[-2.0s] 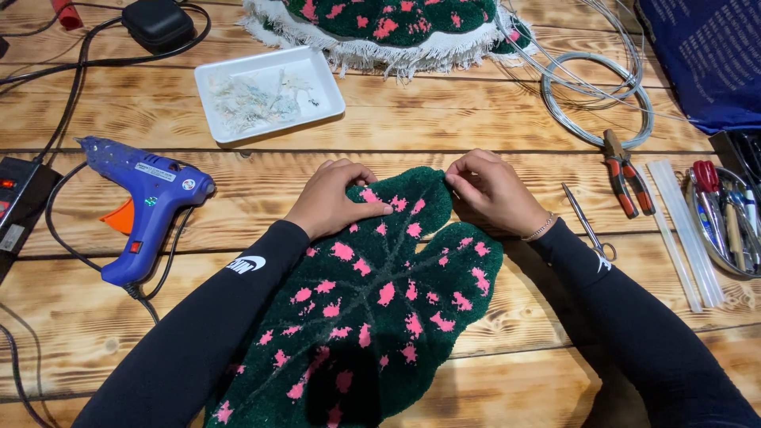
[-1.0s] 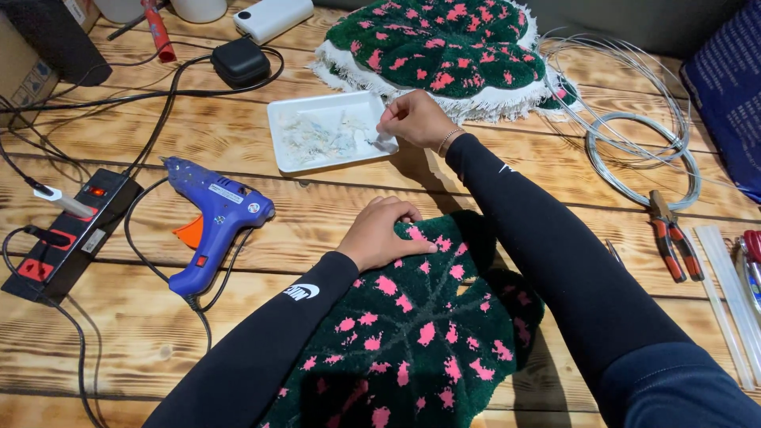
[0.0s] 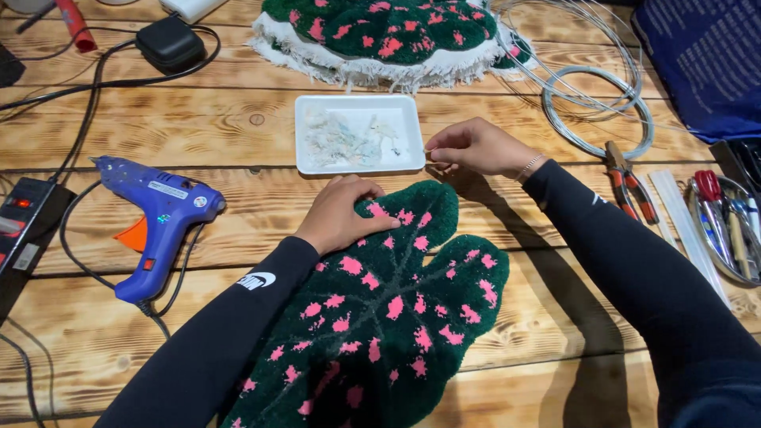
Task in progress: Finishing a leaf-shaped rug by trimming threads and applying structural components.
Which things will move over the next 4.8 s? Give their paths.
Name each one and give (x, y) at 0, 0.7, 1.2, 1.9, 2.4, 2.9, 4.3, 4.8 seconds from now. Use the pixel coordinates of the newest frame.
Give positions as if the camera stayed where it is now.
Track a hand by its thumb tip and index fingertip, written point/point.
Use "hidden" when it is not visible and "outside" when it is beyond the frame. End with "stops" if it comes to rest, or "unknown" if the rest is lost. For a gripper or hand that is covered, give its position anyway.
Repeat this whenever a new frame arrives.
left hand: (394, 227)/(379, 199) (398, 226)/(380, 196) (412, 222)/(388, 198) (413, 221)/(390, 196) (414, 220)/(392, 195) (418, 220)/(395, 196) (440, 222)/(427, 196) (440, 220)/(429, 196)
right hand: (437, 158)/(428, 154) (531, 225)/(522, 217) (513, 273)/(508, 258) (501, 295)/(501, 288) (515, 335)/(513, 327) (590, 265)/(594, 262) (574, 260)/(561, 227) (544, 264)/(528, 229)

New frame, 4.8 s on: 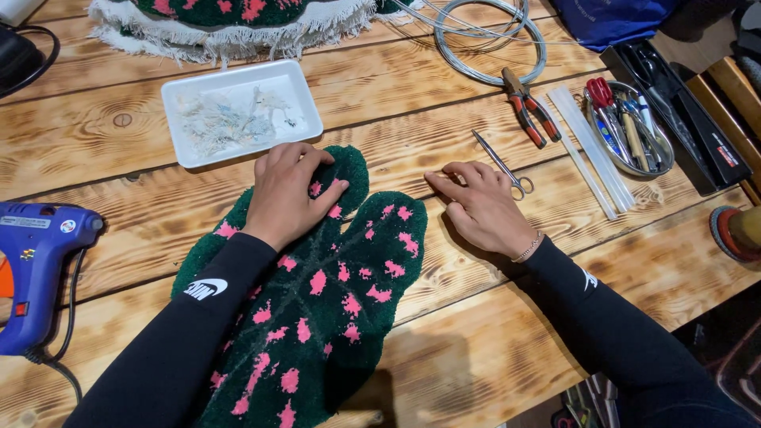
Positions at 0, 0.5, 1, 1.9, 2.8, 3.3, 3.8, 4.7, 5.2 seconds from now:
right hand: (455, 206)/(435, 174) (482, 255)/(468, 214) (476, 195)/(462, 161) (471, 246)/(463, 204) (461, 164)/(458, 159) (454, 189)/(448, 165) (463, 198)/(440, 162) (444, 188)/(431, 164) (426, 171)/(431, 167)

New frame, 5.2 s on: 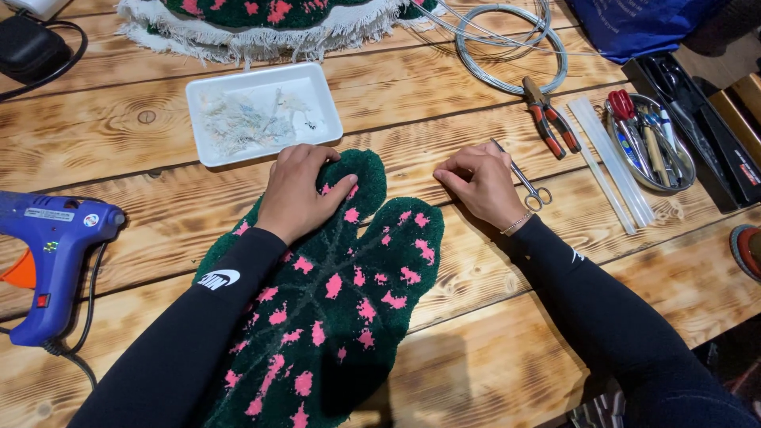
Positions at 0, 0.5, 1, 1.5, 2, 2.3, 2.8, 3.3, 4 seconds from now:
left hand: (351, 181)/(334, 158) (346, 177)/(331, 158) (330, 161)/(321, 155) (310, 153)/(314, 155) (310, 154)/(313, 156) (310, 154)/(313, 155) (308, 152)/(312, 155) (307, 152)/(312, 147) (262, 134)/(281, 137)
right hand: (436, 178)/(442, 174) (430, 171)/(436, 171) (394, 172)/(400, 168) (311, 98)/(314, 102) (349, 133)/(349, 130) (378, 170)/(372, 162) (353, 159)/(353, 152) (308, 111)/(314, 115) (350, 178)/(345, 170)

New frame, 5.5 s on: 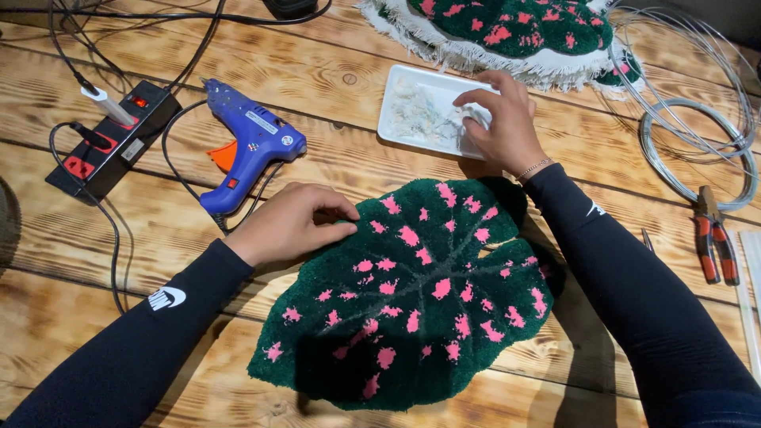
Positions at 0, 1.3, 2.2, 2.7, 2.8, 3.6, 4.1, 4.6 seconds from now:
left hand: (352, 230)/(352, 217) (340, 209)/(337, 206) (461, 91)/(454, 93) (463, 116)/(457, 100) (465, 124)/(459, 110) (486, 200)/(482, 183) (500, 228)/(488, 176) (499, 218)/(473, 182)
right hand: (466, 121)/(462, 115) (485, 113)/(481, 101) (497, 137)/(497, 132) (468, 236)/(465, 225) (470, 230)/(468, 224) (496, 151)/(499, 134) (512, 253)/(512, 250) (492, 263)/(498, 257)

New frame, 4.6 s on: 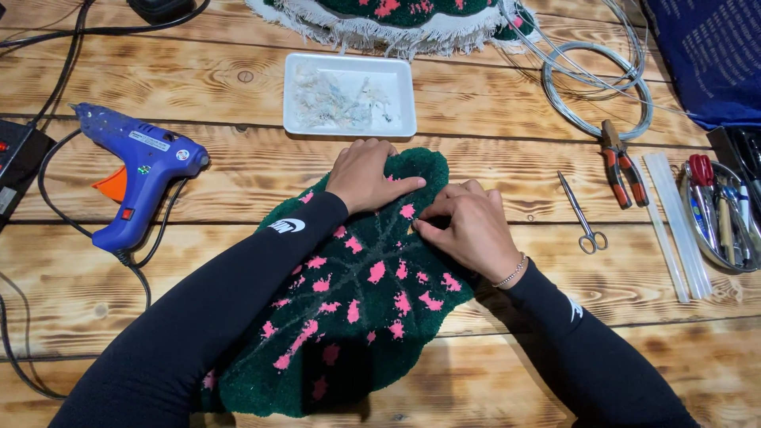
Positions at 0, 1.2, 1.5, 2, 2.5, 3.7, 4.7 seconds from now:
left hand: (421, 184)/(392, 154) (423, 181)/(387, 157) (435, 178)/(390, 158) (436, 173)/(392, 157) (431, 175)/(387, 160) (428, 175)/(386, 160) (425, 175)/(382, 164)
right hand: (419, 230)/(424, 222) (391, 98)/(387, 61) (453, 155)/(461, 171) (458, 225)/(436, 216) (436, 217)/(431, 218) (445, 196)/(440, 201) (461, 186)/(451, 193)

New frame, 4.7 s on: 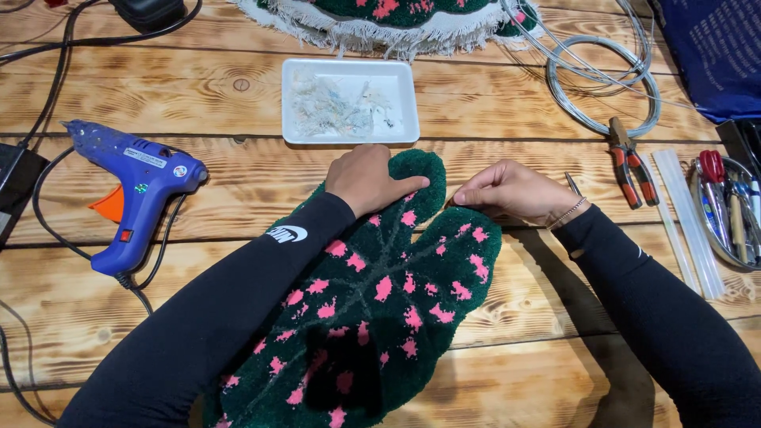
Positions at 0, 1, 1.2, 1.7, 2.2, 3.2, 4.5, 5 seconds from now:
left hand: (424, 186)/(380, 174) (424, 185)/(381, 172) (423, 185)/(381, 173) (419, 186)/(383, 162) (387, 157)/(362, 152) (408, 195)/(404, 168) stops
right hand: (463, 197)/(452, 203) (442, 205)/(445, 202) (431, 219)/(434, 214) (426, 113)/(429, 116) (396, 107)/(390, 102) (445, 206)/(440, 203) (477, 227)/(479, 225) (475, 258)/(470, 251)

